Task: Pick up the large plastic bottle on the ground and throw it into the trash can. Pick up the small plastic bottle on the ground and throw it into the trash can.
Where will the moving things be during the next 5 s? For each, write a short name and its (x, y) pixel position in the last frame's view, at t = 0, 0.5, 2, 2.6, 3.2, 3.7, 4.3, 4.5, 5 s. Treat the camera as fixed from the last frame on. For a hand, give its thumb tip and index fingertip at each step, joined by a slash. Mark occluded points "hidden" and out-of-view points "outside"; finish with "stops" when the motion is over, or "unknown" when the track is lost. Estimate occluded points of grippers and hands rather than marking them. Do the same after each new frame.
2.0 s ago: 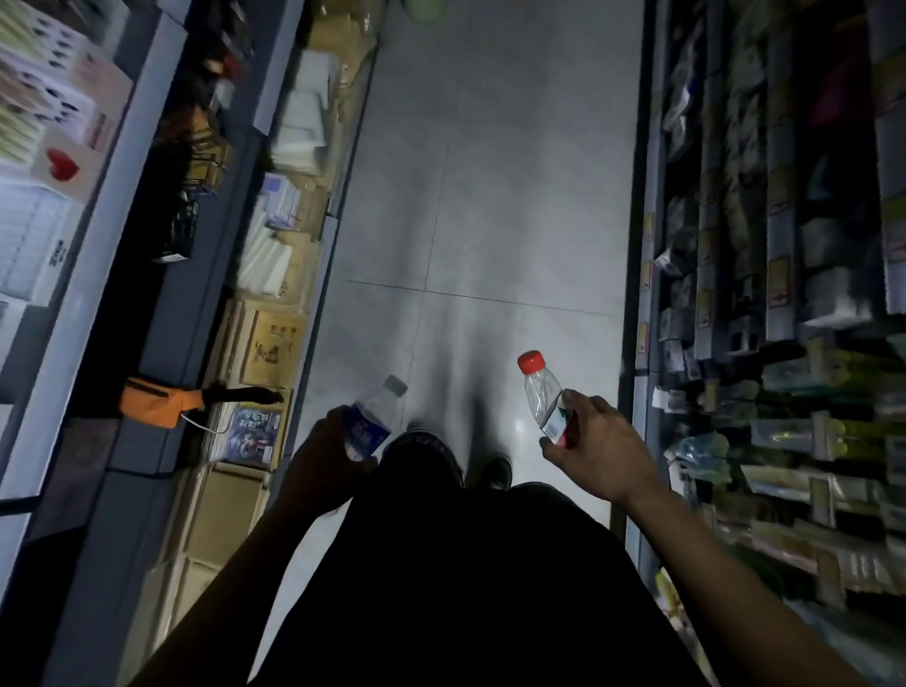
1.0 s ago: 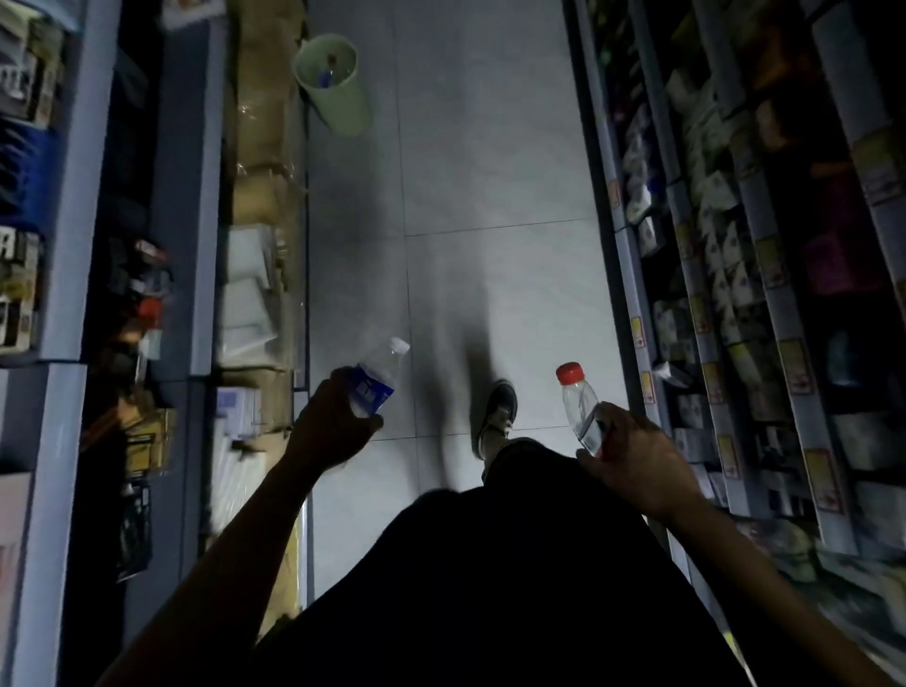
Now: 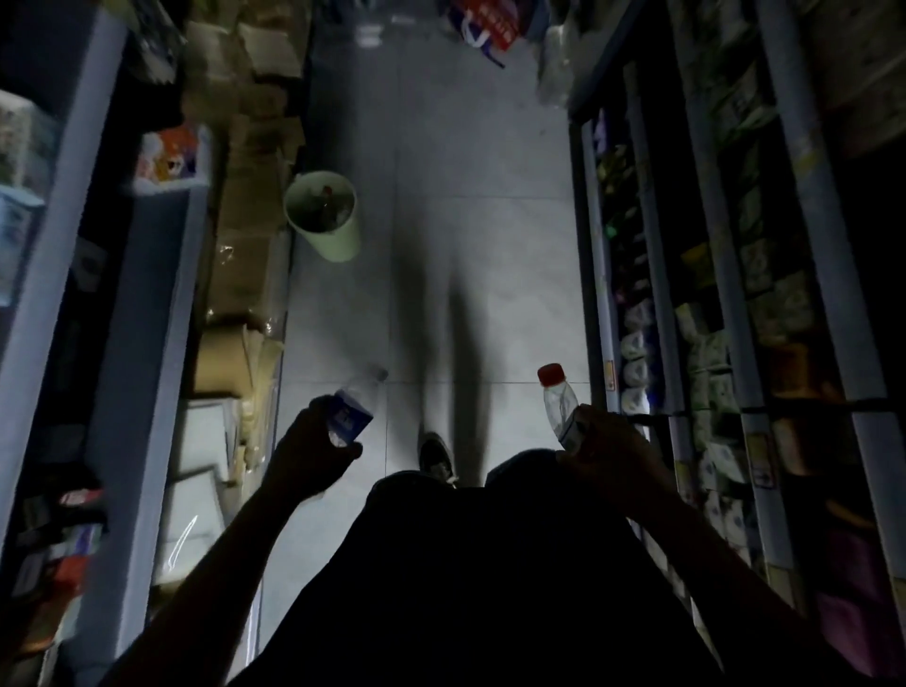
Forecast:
small blue-label bottle with white cap: (350, 412) (376, 244) (294, 116) (302, 207) (283, 146) hidden hidden hidden hidden
small clear bottle with red cap: (563, 411) (571, 260) (349, 86) (341, 207) (340, 210) (340, 210) (340, 210) (340, 210) hidden
left hand: (362, 440)/(335, 392) (393, 261)/(369, 225) (301, 109)/(286, 116) (306, 201)/(295, 210) (297, 162)/(295, 169) (323, 84)/(326, 101) (475, 116)/(475, 134) (523, 118)/(524, 135) (529, 121)/(531, 136)
right hand: (559, 446)/(579, 434) (567, 270)/(584, 267) (336, 57)/(341, 54) (328, 181)/(338, 192) (349, 155)/(357, 161) (345, 50)/(352, 58) (400, 49)/(397, 57) (424, 61)/(420, 69) (406, 88)/(402, 99)

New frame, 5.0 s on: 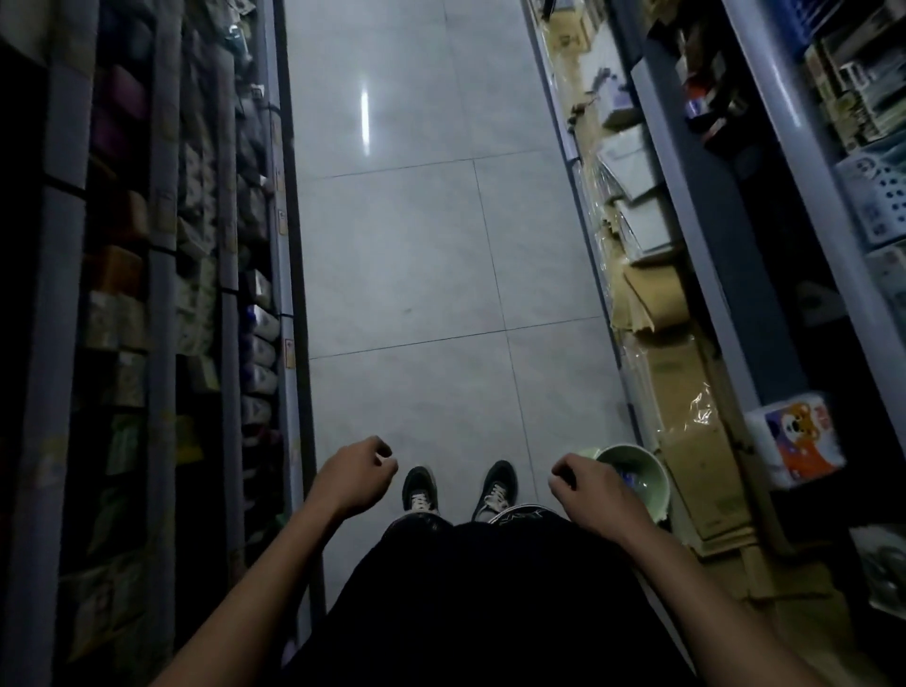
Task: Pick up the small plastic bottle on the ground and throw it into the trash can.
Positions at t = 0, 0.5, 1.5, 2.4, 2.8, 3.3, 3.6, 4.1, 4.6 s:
left hand: (396, 454)/(391, 452) (381, 428)/(376, 430) (401, 79)/(396, 94) outside outside outside outside outside outside
right hand: (555, 473)/(557, 471) (531, 347)/(532, 351) (562, 91)/(562, 103) outside outside outside outside outside outside

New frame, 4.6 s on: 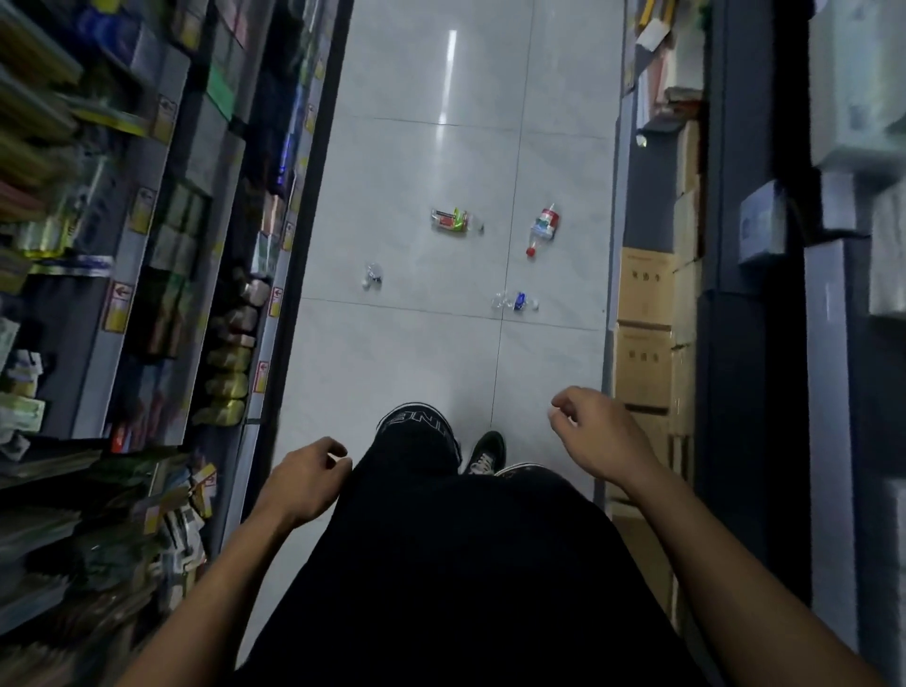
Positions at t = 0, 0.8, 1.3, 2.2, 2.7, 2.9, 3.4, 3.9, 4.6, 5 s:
small dented blue-label bottle with white cap: (517, 302) (517, 302) (517, 302) (519, 297) (510, 243) (511, 196) (481, 115) (518, 140) (512, 487) (436, 649)
large red-label bottle with red cap: (545, 227) (545, 227) (545, 227) (542, 229) (563, 212) (570, 173) (591, 122) (586, 246) (396, 632) outside
left hand: (347, 453)/(346, 451) (418, 185)/(416, 195) (517, 217)/(512, 224) (518, 304)/(513, 295) (511, 260)/(502, 239) (515, 208)/(503, 194) (484, 147)/(464, 116) (485, 166)/(508, 119) (472, 475)/(535, 484) (427, 608)/(459, 653)
right hand: (552, 402)/(553, 399) (568, 231)/(572, 242) (570, 214)/(569, 224) (535, 240)/(545, 248) (556, 230)/(575, 235) (566, 196)/(586, 201) (582, 161)/(606, 162) (549, 280)/(576, 296) (351, 592)/(340, 626) (248, 644)/(221, 663)

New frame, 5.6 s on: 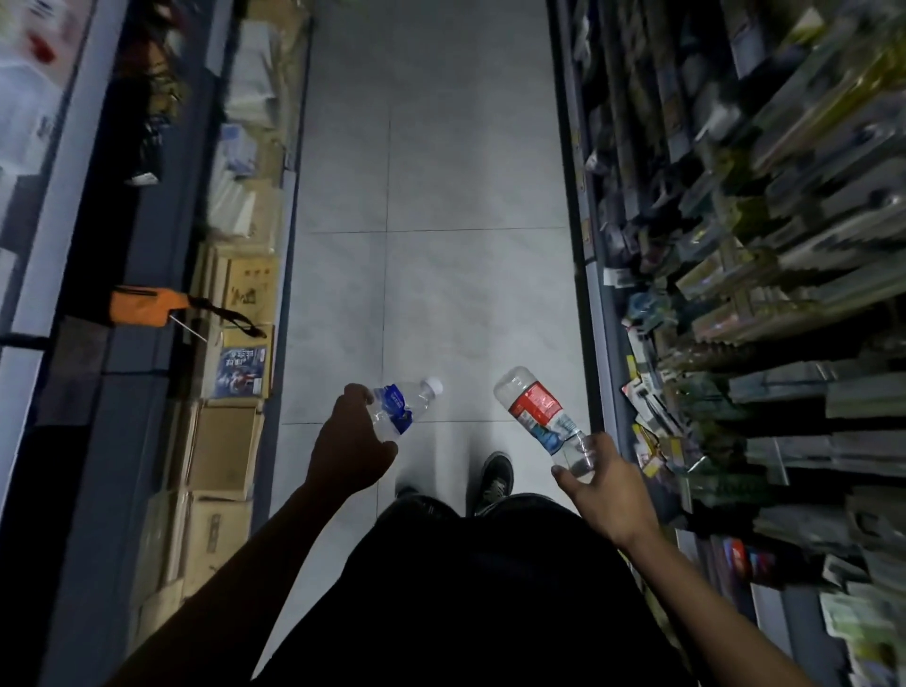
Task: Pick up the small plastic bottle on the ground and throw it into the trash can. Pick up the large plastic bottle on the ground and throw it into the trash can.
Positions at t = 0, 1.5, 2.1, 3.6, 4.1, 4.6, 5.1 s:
small dented blue-label bottle with white cap: (395, 407) (381, 11) outside outside outside outside outside
large red-label bottle with red cap: (542, 416) (507, 60) outside outside outside outside outside
left hand: (396, 448)/(375, 404) (387, 35)/(366, 11) outside outside outside outside outside
right hand: (554, 462)/(582, 447) (510, 30)/(530, 16) outside outside outside outside outside

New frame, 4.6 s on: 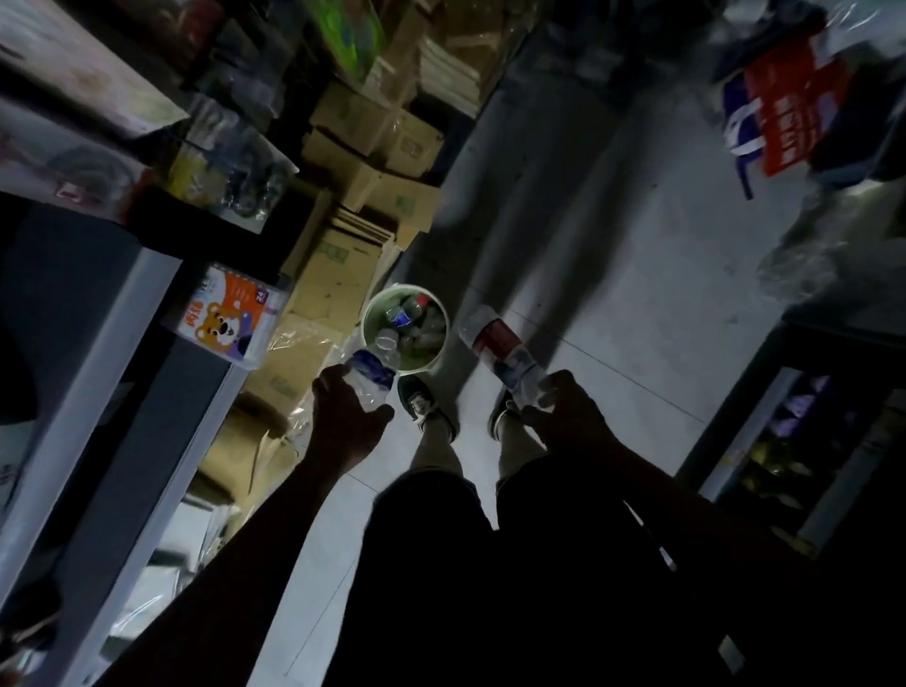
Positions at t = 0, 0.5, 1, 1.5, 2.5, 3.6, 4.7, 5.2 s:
small dented blue-label bottle with white cap: (371, 370) (393, 329) (390, 333) (390, 333) hidden hidden hidden hidden
large red-label bottle with red cap: (504, 353) (431, 341) (416, 333) (416, 333) (416, 333) hidden hidden hidden
left hand: (391, 409)/(349, 370) (394, 337)/(386, 330) (393, 365)/(389, 362) (390, 410)/(387, 404) outside outside outside outside
right hand: (520, 409)/(541, 384) (425, 338)/(440, 351) (418, 381)/(425, 388) (456, 403)/(467, 393) (489, 649)/(481, 626) outside outside outside

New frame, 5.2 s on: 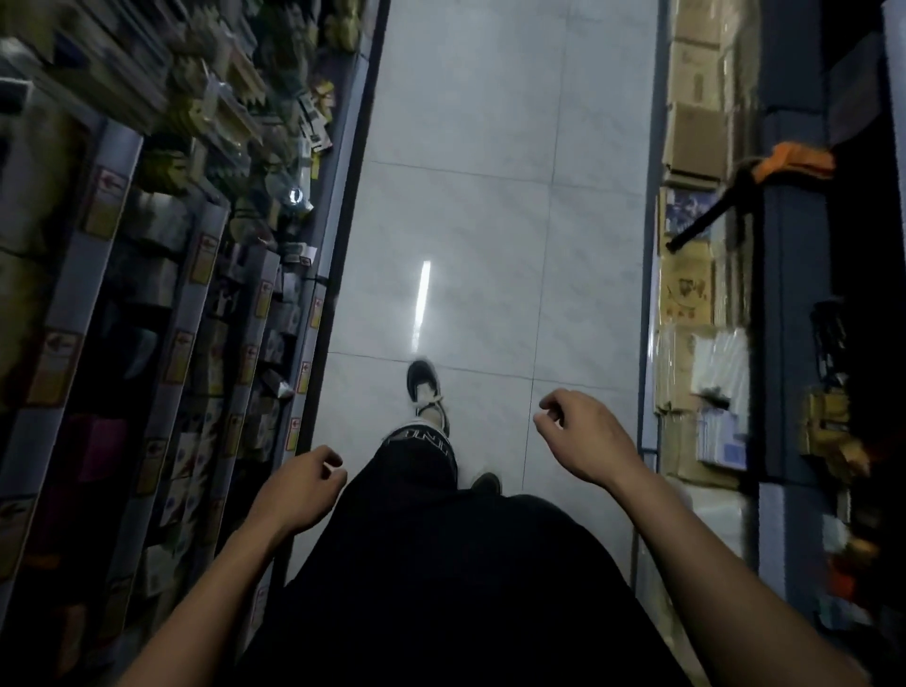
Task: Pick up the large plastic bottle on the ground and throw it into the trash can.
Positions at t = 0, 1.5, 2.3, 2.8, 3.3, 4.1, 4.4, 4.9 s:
left hand: (344, 458)/(342, 455) outside outside outside outside outside outside outside
right hand: (538, 402)/(540, 397) outside outside outside outside outside outside outside

